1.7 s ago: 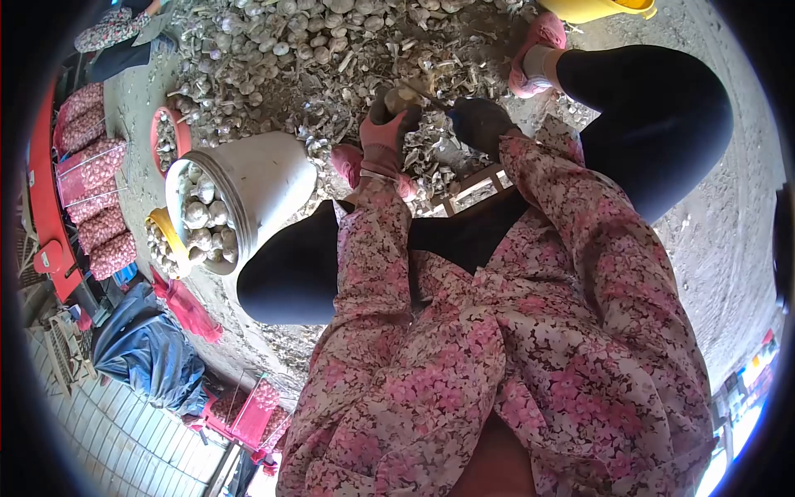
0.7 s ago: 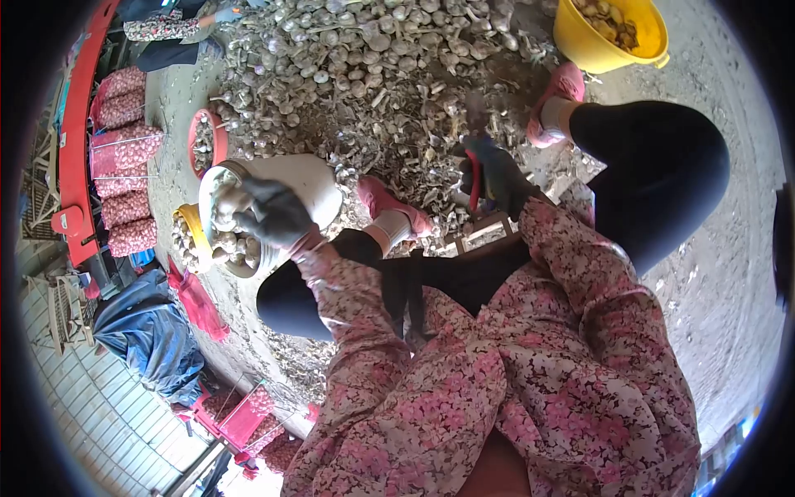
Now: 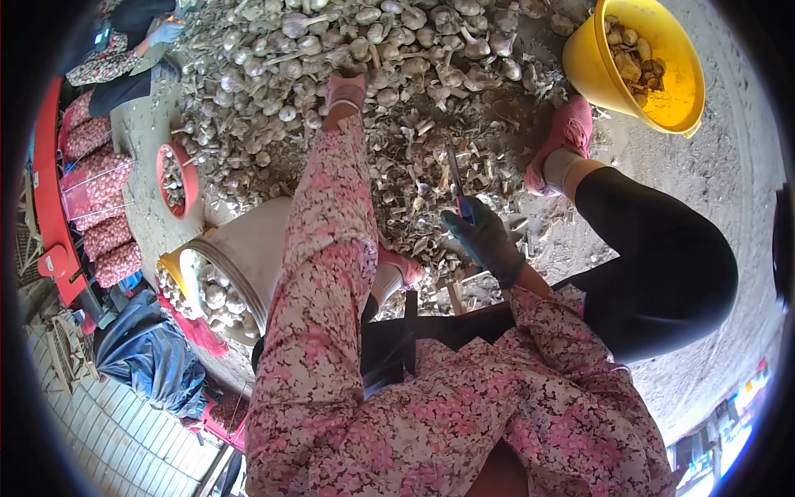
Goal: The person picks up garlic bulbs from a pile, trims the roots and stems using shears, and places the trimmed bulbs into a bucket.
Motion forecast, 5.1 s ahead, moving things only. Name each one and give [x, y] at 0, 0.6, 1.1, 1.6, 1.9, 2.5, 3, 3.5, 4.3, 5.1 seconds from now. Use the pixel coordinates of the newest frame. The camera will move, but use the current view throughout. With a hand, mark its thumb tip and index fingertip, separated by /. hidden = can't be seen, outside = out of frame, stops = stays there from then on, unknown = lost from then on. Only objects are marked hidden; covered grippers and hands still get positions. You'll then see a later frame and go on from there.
shears with red and blue handles: [460, 193] [462, 205] [458, 184] [459, 240] [455, 253] [435, 251] [452, 229] [471, 214] [457, 198] [441, 246]
garlic bulb: hidden [342, 76] [376, 102] [416, 215] [366, 245] [398, 235] [365, 251] hidden hidden hidden
garlic bulb: hidden hidden hidden hidden hidden hidden hidden hidden [427, 139] [388, 240]
left hand: [360, 72]/[339, 73] [355, 79]/[337, 74] [393, 107]/[376, 96] [390, 210]/[416, 207] [390, 254]/[358, 225] [418, 244]/[380, 222] [382, 260]/[345, 236] [339, 175]/[331, 171] [410, 156]/[408, 147] [388, 251]/[392, 233]
right hand: [444, 217]/[455, 209] [446, 229]/[462, 212] [442, 210]/[461, 193] [449, 267]/[463, 249] [449, 282]/[462, 254] [441, 265]/[452, 244] [456, 248]/[467, 245] [450, 221]/[453, 229] [445, 221]/[460, 211] [433, 270]/[444, 252]

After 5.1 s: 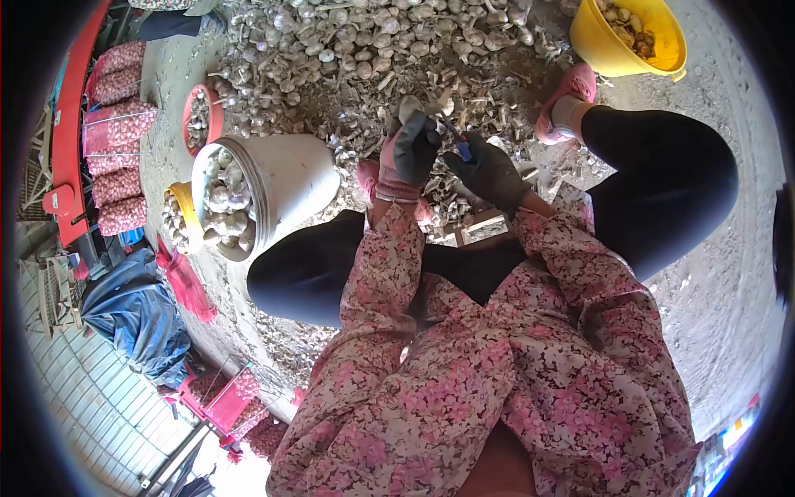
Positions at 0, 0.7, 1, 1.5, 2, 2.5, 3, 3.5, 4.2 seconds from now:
shears with red and blue handles: [457, 138] [462, 146] [457, 157] [482, 153] [493, 138] [495, 125] [465, 144] [467, 143] [489, 143]
garlic bulb: [411, 111] [416, 120] [418, 128] [404, 126] hidden hidden hidden hidden hidden
garlic bulb: hidden hidden hidden hidden hidden [437, 99] [426, 116] [429, 123] [353, 135]
left hand: [410, 116]/[415, 108] [438, 130]/[412, 106] [442, 137]/[401, 122] [418, 132]/[402, 116] [375, 112]/[372, 103] [449, 104]/[441, 93] [434, 132]/[418, 101] [426, 132]/[429, 121] [341, 155]/[343, 130]
right hand: [448, 157]/[459, 150] [464, 163]/[478, 126] [460, 180]/[478, 149] [475, 159]/[485, 167] [478, 131]/[478, 142] [478, 131]/[486, 138] [465, 161]/[478, 136] [468, 153]/[476, 149] [471, 150]/[470, 168]

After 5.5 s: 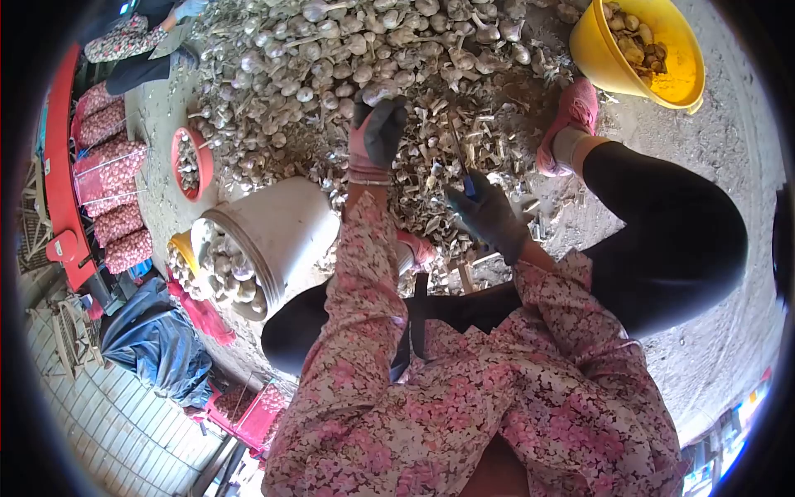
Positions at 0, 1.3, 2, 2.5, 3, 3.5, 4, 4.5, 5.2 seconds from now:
shears with red and blue handles: [463, 169] [469, 165] [461, 171] [456, 215] [449, 217] [473, 189] [469, 179] [444, 176] [468, 204]
garlic bulb: hidden hidden [419, 125] [381, 199] [408, 193] [253, 254] hidden hidden hidden
garlic bulb: hidden hidden hidden hidden hidden hidden [344, 106] [363, 130] [430, 200]
left hand: [386, 105]/[379, 87] [349, 93]/[343, 89] [404, 126]/[420, 123] [395, 208]/[379, 184] [424, 207]/[401, 183] [263, 268]/[257, 239] [347, 108]/[333, 98] [376, 134]/[369, 123] [441, 213]/[422, 183]
right hand: [448, 194]/[461, 176] [456, 179]/[456, 191] [450, 193]/[460, 181] [459, 241]/[471, 204] [454, 243]/[468, 203] [456, 204]/[464, 212] [453, 191]/[456, 202] [446, 197]/[461, 166] [473, 217]/[480, 209]

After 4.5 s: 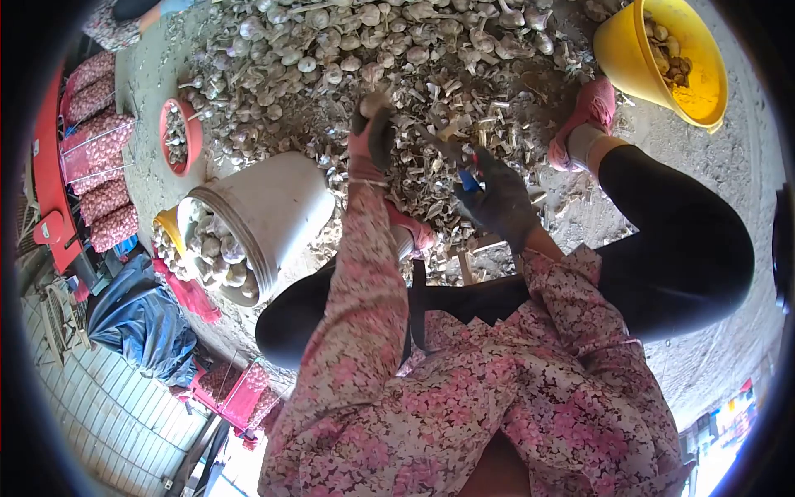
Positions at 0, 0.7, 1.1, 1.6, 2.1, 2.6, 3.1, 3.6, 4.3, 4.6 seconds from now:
shears with red and blue handles: [460, 163] [482, 194] [477, 208] [492, 206] [487, 173] [477, 162] [481, 199] [468, 195] [474, 220] [513, 200]
garlic bulb: [373, 106] [446, 188] [406, 183] [249, 261] hidden hidden hidden hidden hidden hidden
garlic bulb: hidden hidden hidden hidden [360, 68] [414, 107] [443, 174] [431, 182] [421, 194] [215, 274]
left hand: [387, 112]/[379, 99] [457, 203]/[438, 170] [393, 196]/[405, 179] [260, 300]/[250, 251] [365, 67]/[354, 60] [418, 112]/[407, 97] [448, 191]/[436, 155] [404, 167]/[426, 167] [376, 182]/[406, 180] [223, 276]/[222, 255]
right hand: [460, 185]/[478, 154] [486, 208]/[493, 200] [466, 235]/[476, 207] [473, 216]/[474, 229] [470, 179]/[466, 191] [462, 181]/[472, 178] [484, 215]/[502, 176] [462, 226]/[466, 212] [462, 247]/[469, 234] [492, 199]/[487, 217]

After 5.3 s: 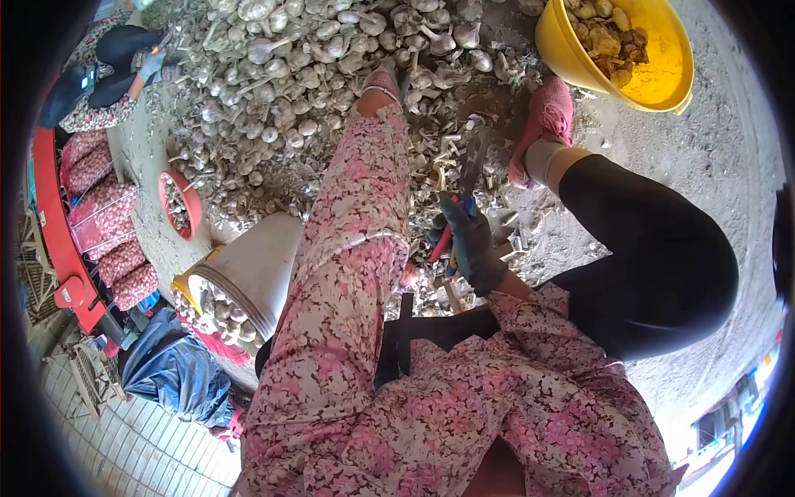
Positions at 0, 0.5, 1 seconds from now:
shears with red and blue handles: [465, 194] [438, 200] [435, 252]
garlic bulb with stem: [389, 62] [376, 165] [382, 232]
left hand: [386, 61]/[391, 63] [393, 179]/[378, 153] [402, 249]/[373, 214]
right hand: [445, 200]/[440, 205] [438, 221]/[456, 181] [447, 269]/[451, 224]

